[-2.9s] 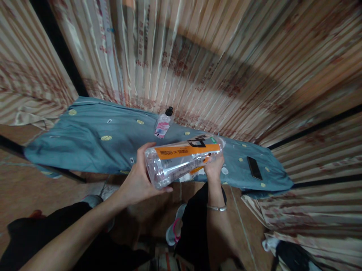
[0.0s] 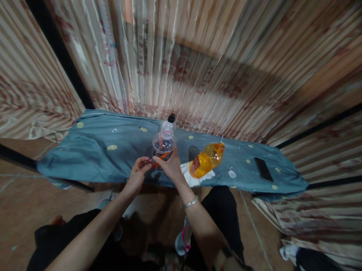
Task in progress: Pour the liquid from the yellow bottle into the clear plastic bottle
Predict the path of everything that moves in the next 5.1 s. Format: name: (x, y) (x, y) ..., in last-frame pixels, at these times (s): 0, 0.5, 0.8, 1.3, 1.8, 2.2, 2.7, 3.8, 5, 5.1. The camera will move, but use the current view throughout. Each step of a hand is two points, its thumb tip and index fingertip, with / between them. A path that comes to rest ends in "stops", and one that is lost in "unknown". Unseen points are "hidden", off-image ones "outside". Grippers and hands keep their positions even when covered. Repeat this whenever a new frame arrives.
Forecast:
orange pump head with tube: hidden hidden hidden (222, 153) (359, 170) (346, 155) hidden (229, 139) stops
right hand: (153, 158)/(165, 144) (223, 171)/(218, 166) (218, 157)/(212, 151) (225, 154)/(219, 151) (359, 171)/(357, 164) (349, 149)/(338, 149) unknown

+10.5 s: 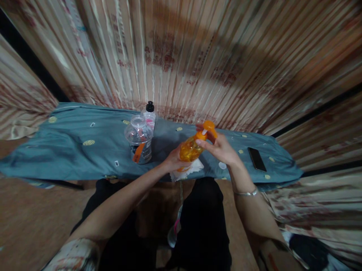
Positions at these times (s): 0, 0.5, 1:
orange pump head with tube: (205, 132) (205, 132) (196, 128)
right hand: (191, 140)/(192, 133) (191, 137)/(193, 136) (194, 154)/(194, 147)

